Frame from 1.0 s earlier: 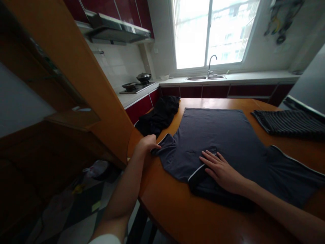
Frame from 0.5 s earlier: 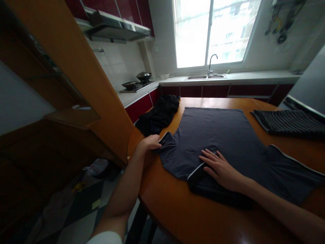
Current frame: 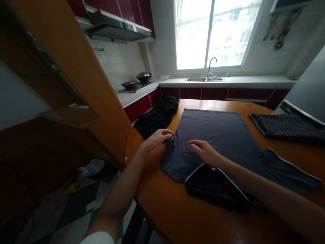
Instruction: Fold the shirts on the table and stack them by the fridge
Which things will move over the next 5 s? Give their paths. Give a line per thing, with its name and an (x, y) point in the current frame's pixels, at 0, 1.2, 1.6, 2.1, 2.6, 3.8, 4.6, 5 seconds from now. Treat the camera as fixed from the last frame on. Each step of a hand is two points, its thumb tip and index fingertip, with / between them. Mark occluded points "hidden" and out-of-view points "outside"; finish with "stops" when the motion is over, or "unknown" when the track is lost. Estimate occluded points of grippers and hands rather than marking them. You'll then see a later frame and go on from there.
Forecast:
left hand: (174, 136)/(175, 135) (173, 135)/(173, 136) (175, 133)/(177, 133) (178, 138)/(181, 133) (172, 139)/(172, 138) (181, 139)/(182, 132) (187, 149)/(186, 138) (177, 168)/(180, 157)
right hand: (191, 145)/(187, 144) (189, 148)/(183, 137) (187, 150)/(182, 144) (176, 187)/(166, 171) (176, 167)/(172, 162) (184, 152)/(181, 148) (189, 151)/(185, 149) (188, 149)/(187, 148)

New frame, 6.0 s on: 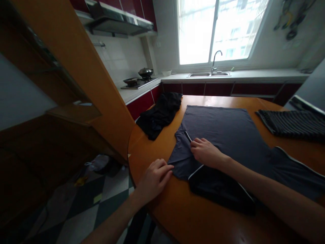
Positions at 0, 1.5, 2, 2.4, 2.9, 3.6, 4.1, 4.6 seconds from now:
gray polo shirt with black collar: (223, 144) (222, 145) (221, 145) (221, 145) (221, 145) (215, 141) (211, 140) (212, 139)
left hand: (171, 170)/(176, 167) (196, 144)/(195, 135) (190, 139)/(186, 130) (193, 142)/(190, 133) (188, 136)/(180, 129) (194, 144)/(192, 132) (197, 148)/(199, 138) (197, 142)/(197, 132)
right hand: (193, 153)/(193, 154) (201, 143)/(193, 136) (199, 144)/(193, 141) (198, 145)/(193, 143) (198, 145)/(193, 143) (227, 133)/(220, 129) (300, 161)/(302, 157) (298, 167)/(303, 165)

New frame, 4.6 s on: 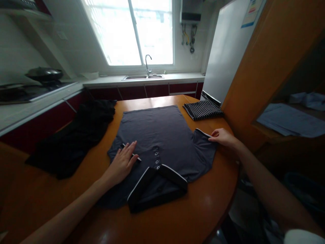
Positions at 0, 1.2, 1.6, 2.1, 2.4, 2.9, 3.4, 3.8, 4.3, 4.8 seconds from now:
left hand: (136, 154)/(136, 143) (188, 143)/(188, 134) (182, 149)/(185, 138) (203, 166)/(201, 148) (215, 184)/(211, 158) (207, 161)/(212, 157) (202, 154)/(198, 138) (208, 170)/(204, 149) (214, 192)/(212, 163) (215, 203)/(220, 177)
right hand: (209, 140)/(210, 138) (190, 126)/(187, 128) (190, 126)/(188, 128) (191, 127)/(188, 128) (190, 127)/(187, 129) (191, 127)/(190, 129) (192, 128)/(191, 131) (192, 128)/(191, 130) (190, 131)/(192, 133) (194, 125)/(191, 124)

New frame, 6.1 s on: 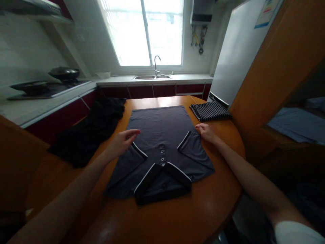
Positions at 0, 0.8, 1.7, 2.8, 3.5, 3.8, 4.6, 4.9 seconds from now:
left hand: (139, 133)/(140, 131) (158, 132)/(161, 128) (188, 130)/(188, 129) (202, 151)/(199, 137) (182, 134)/(183, 127) (163, 131)/(164, 125) (120, 142)/(123, 136) (121, 150)/(127, 142)
right hand: (198, 126)/(194, 128) (199, 129)/(193, 126) (201, 132)/(192, 129) (197, 132)/(194, 126) (197, 124)/(196, 119) (184, 138)/(183, 129) (184, 145)/(181, 135) (188, 154)/(182, 141)

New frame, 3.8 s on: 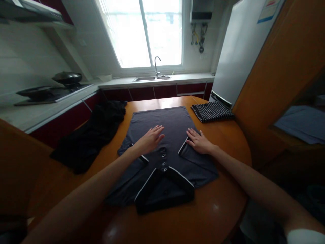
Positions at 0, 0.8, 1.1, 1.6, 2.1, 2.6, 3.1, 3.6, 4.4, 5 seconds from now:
left hand: (164, 135)/(165, 128) (120, 148)/(124, 141) (121, 156)/(127, 147) (129, 178)/(137, 162) (127, 188)/(135, 170) (132, 205)/(141, 179) (138, 222)/(149, 192) (137, 211)/(148, 203) (141, 175)/(143, 180) (138, 204)/(156, 187)
right hand: (186, 141)/(185, 131) (187, 149)/(183, 138) (190, 158)/(184, 145) (200, 157)/(193, 146) (214, 173)/(205, 154) (204, 176)/(195, 161) (195, 204)/(181, 184) (194, 191)/(188, 192) (186, 168)/(181, 163) (194, 188)/(181, 187)

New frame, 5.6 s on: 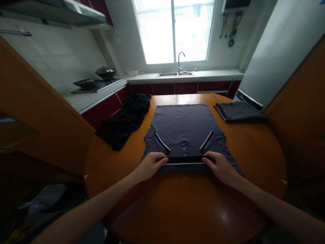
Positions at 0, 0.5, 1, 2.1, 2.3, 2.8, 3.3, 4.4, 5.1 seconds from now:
left hand: (169, 159)/(166, 166) (170, 154)/(168, 156) (170, 150)/(169, 151) (172, 156)/(172, 144) (168, 157)/(163, 154) (169, 148)/(166, 147) (167, 178)/(172, 174) (168, 177)/(184, 164) (174, 147)/(172, 149)
right hand: (202, 158)/(202, 162) (202, 155)/(201, 152) (204, 152)/(202, 147) (197, 156)/(196, 145) (199, 152)/(201, 148) (201, 144)/(201, 145) (207, 173)/(204, 172) (206, 175)/(190, 166) (196, 146)/(196, 147)

